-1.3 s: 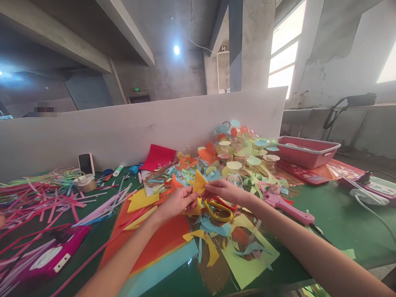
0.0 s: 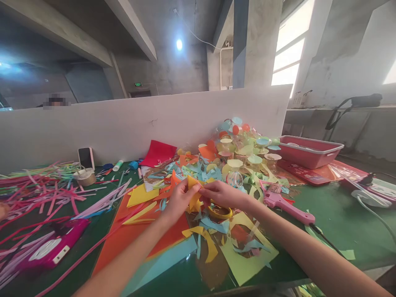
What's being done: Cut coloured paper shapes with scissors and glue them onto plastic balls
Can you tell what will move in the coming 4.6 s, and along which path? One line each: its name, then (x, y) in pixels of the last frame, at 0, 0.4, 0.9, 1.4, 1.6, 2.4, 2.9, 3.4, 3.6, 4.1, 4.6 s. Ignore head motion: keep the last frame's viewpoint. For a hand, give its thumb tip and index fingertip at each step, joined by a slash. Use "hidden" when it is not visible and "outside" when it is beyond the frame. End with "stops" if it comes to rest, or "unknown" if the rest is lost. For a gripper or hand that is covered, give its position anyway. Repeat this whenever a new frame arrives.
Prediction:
yellow folded paper: (194, 186) (194, 191) (200, 177) (199, 177) (199, 175) (180, 167) (184, 167) (196, 174) (199, 181) (195, 179) (201, 178)
left hand: (201, 184)/(199, 187) (192, 176)/(190, 180) (200, 185)/(197, 191) (202, 185)/(198, 192) (200, 184)/(196, 191) (185, 175)/(183, 179) (185, 176)/(184, 179) (194, 179)/(196, 183) (191, 175)/(197, 180) (189, 176)/(193, 178) (198, 181)/(200, 188)
right hand: (198, 190)/(205, 204) (199, 189)/(202, 203) (203, 180)/(208, 193) (205, 177)/(211, 189) (206, 175)/(210, 187) (214, 202)/(219, 201) (210, 190)/(213, 188) (207, 179)/(203, 180) (211, 179)/(204, 181) (214, 181)/(202, 182) (205, 177)/(209, 184)

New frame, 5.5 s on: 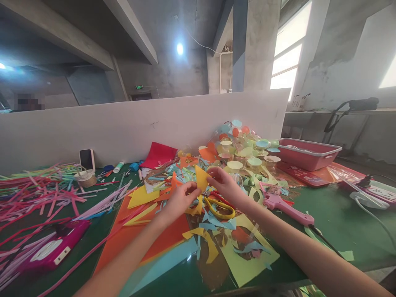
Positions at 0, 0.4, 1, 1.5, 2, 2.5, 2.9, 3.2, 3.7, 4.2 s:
yellow folded paper: (201, 177) (199, 179) (186, 172) (173, 166) (176, 166) (180, 164) (180, 164) (179, 163) (182, 164) (187, 166)
yellow and red scissors: (217, 206) (217, 206) (215, 203) (211, 188) (210, 187) (206, 190) stops
left hand: (203, 189)/(201, 193) (201, 185)/(199, 190) (189, 178)/(187, 181) (175, 171)/(176, 174) (178, 172)/(177, 172) (181, 173)/(180, 170) (182, 174)/(181, 173) (183, 174)/(181, 174) (187, 175)/(186, 176) (189, 175)/(188, 176)
right hand: (207, 178)/(207, 176) (206, 182)/(205, 176) (220, 204)/(223, 204) (206, 192)/(218, 193) (200, 191)/(209, 188) (197, 197)/(206, 195) (196, 198)/(205, 199) (196, 196)/(207, 198) stops

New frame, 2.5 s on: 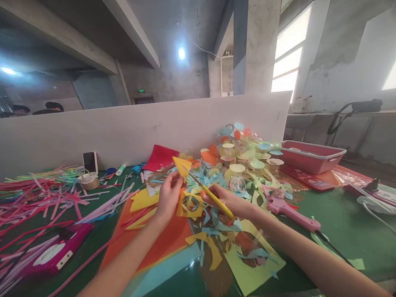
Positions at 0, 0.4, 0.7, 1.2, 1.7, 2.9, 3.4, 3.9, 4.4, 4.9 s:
yellow folded paper: (183, 167) (182, 167) (182, 166) (185, 167) (189, 169) (194, 179) (179, 178) (200, 198) (195, 179) (200, 184)
yellow and red scissors: (209, 194) (209, 196) (209, 196) (208, 198) (209, 195) (207, 198) (216, 185) (217, 196) (215, 197) (219, 194)
left hand: (184, 176)/(182, 173) (185, 177)/(184, 176) (185, 177)/(184, 177) (190, 178)/(188, 179) (191, 178)/(191, 179) (197, 186)/(197, 188) (188, 180)/(182, 187) (203, 202)/(203, 203) (192, 185)/(192, 188) (199, 187)/(194, 194)
right hand: (200, 200)/(209, 199) (198, 202)/(208, 202) (199, 200)/(210, 202) (198, 200)/(211, 200) (199, 199)/(210, 199) (198, 203)/(213, 201) (208, 185)/(221, 198) (206, 192)/(217, 196) (213, 188)/(214, 189) (204, 189)/(206, 180)

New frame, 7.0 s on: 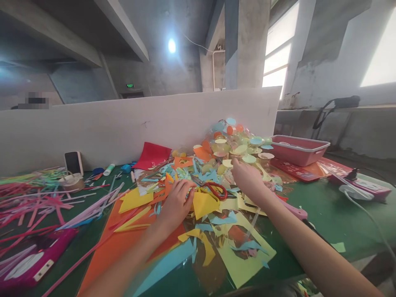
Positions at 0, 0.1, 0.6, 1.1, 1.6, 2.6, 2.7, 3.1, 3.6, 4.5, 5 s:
clear plastic ball: hidden hidden (196, 181) (192, 182) (192, 181) (191, 185) (191, 185) (191, 186) (182, 185) (193, 179) (192, 178)
pink hot glue gun: (287, 207) (287, 207) (287, 207) (287, 207) (287, 207) (287, 207) (287, 207) (287, 207) (287, 207) (275, 197) (276, 195)
left hand: (193, 190)/(196, 190) (193, 189)/(196, 190) (198, 192)/(194, 175) (195, 186)/(191, 175) (194, 187)/(190, 174) (199, 189)/(194, 179) (199, 190)/(194, 178) (195, 191)/(195, 180) (188, 182)/(187, 180) (193, 185)/(189, 175) (193, 184)/(188, 175)
right hand: (238, 174)/(234, 169) (236, 169)/(231, 164) (203, 185)/(193, 178) (198, 188)/(199, 187) (200, 187)/(199, 189) (198, 187)/(197, 189) (199, 186)/(198, 189) (203, 191)/(197, 193) (189, 219)/(183, 224) (279, 199)/(287, 200) (279, 198)/(281, 198)

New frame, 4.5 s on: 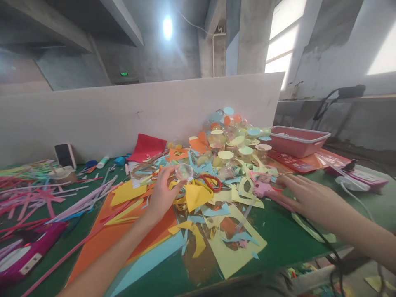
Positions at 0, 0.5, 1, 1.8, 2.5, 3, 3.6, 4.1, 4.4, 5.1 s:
clear plastic ball: (184, 172) (182, 172) (187, 176) (193, 183) (195, 183) (195, 183) (195, 183) (197, 183) (200, 185) (201, 185)
pink hot glue gun: (267, 190) (269, 187) (260, 185) (240, 179) (239, 180) (239, 181) (240, 181) (245, 178) stops
left hand: (183, 178)/(180, 168) (183, 178)/(179, 168) (187, 182)/(184, 170) (193, 189)/(190, 178) (193, 189)/(191, 178) (193, 189)/(191, 178) (193, 189)/(191, 178) (192, 189)/(192, 176) (193, 191)/(193, 180) (193, 191)/(194, 180)

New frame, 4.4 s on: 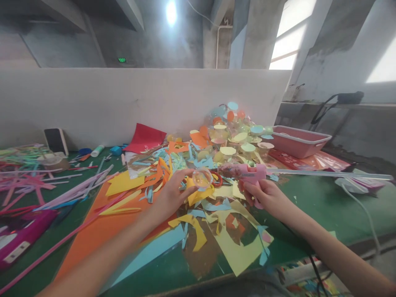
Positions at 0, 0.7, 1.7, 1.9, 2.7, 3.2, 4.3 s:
clear plastic ball: (202, 178) (203, 179) (209, 183) (209, 183) (206, 178) (204, 177) (199, 171)
pink hot glue gun: (250, 173) (249, 174) (253, 175) (252, 175) (251, 177) (247, 182) (252, 176)
left hand: (195, 184)/(195, 173) (196, 184)/(196, 174) (203, 190)/(203, 178) (204, 191)/(203, 180) (199, 185)/(198, 176) (197, 183)/(195, 175) (193, 177)/(191, 171)
right hand: (240, 182)/(254, 204) (240, 184)/(255, 205) (243, 185)/(257, 207) (241, 185)/(256, 208) (242, 187)/(259, 207) (240, 192)/(247, 207) (245, 183)/(247, 200)

